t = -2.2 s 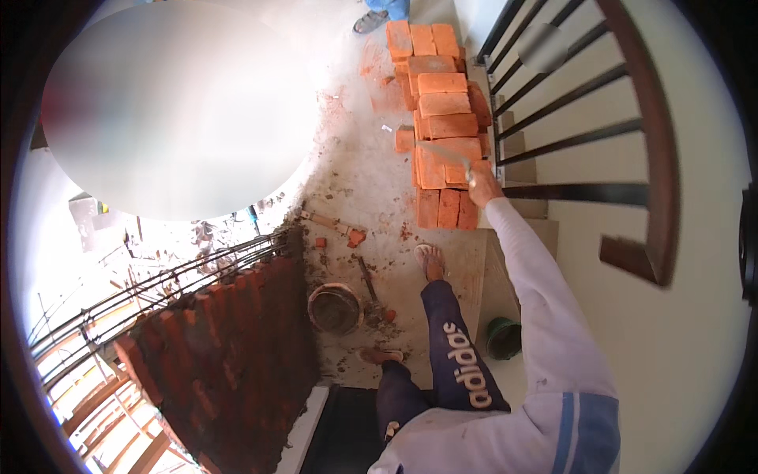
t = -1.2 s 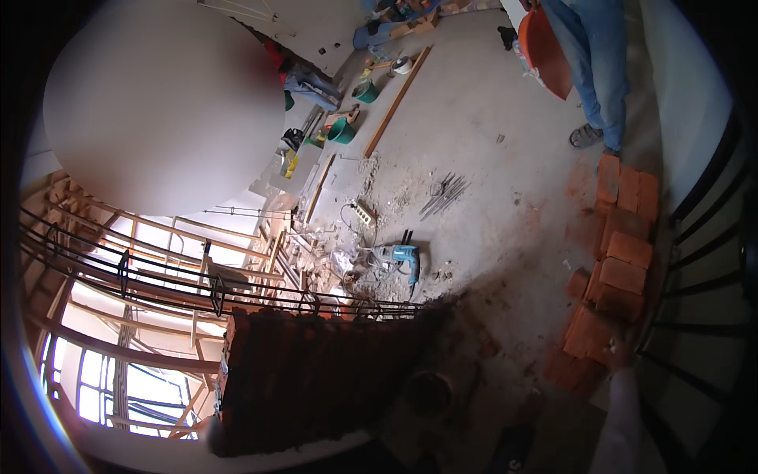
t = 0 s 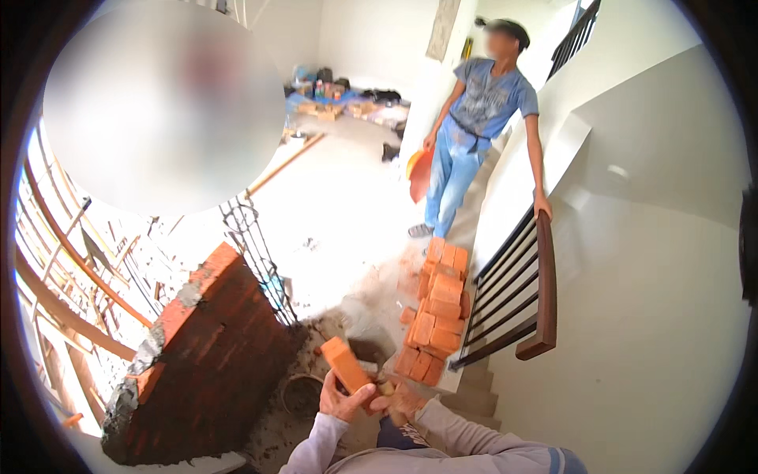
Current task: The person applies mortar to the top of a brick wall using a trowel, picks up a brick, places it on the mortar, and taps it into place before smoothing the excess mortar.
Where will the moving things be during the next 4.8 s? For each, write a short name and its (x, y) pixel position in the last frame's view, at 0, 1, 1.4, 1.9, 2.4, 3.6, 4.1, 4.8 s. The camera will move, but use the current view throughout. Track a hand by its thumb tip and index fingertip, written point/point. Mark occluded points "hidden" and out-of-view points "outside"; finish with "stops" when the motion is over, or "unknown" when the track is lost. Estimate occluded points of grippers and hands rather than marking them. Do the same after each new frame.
metal trowel with wooden handle: (371, 358) (317, 373) hidden hidden hidden hidden (77, 418) hidden
orange clay brick: (348, 370) (106, 419) (108, 439) (102, 439) (101, 441) (99, 427) stops
left hand: (366, 388)/(346, 363) (125, 441)/(90, 404) (122, 452)/(93, 419) (109, 448)/(92, 424) (104, 445)/(97, 428) (106, 444)/(99, 439) (105, 437)/(103, 439) (108, 442)/(105, 441)
right hand: (366, 396)/(355, 386) (335, 386)/(341, 387) (362, 389)/(367, 389) (345, 399)/(349, 398) (307, 411)/(312, 411) (94, 431)/(86, 417) (93, 421)/(92, 411) (92, 432)/(91, 421)

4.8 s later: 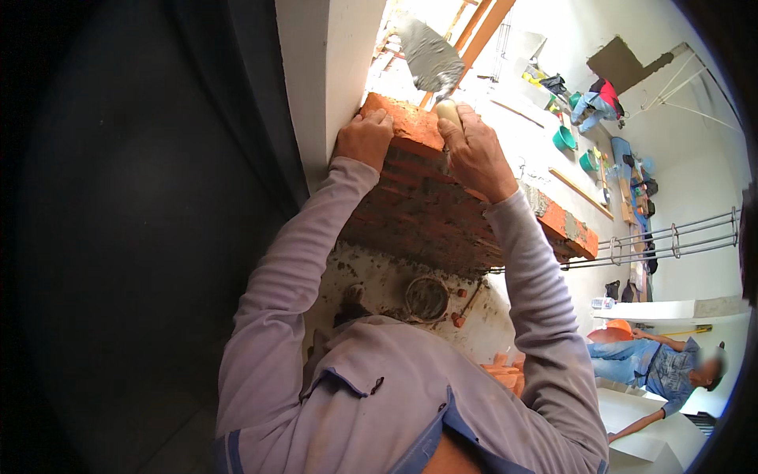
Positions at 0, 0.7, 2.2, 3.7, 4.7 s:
metal trowel with wooden handle: (434, 65) (430, 78) (422, 98) (440, 195) (435, 110)
left hand: (384, 130)/(382, 125) (381, 124)/(382, 126) (378, 124)/(383, 116) (399, 122)/(378, 111) (394, 152)/(395, 130)
right hand: (437, 127)/(442, 123) (441, 129)/(444, 129) (442, 138)/(446, 141) (479, 239)/(482, 228) (485, 136)/(477, 119)

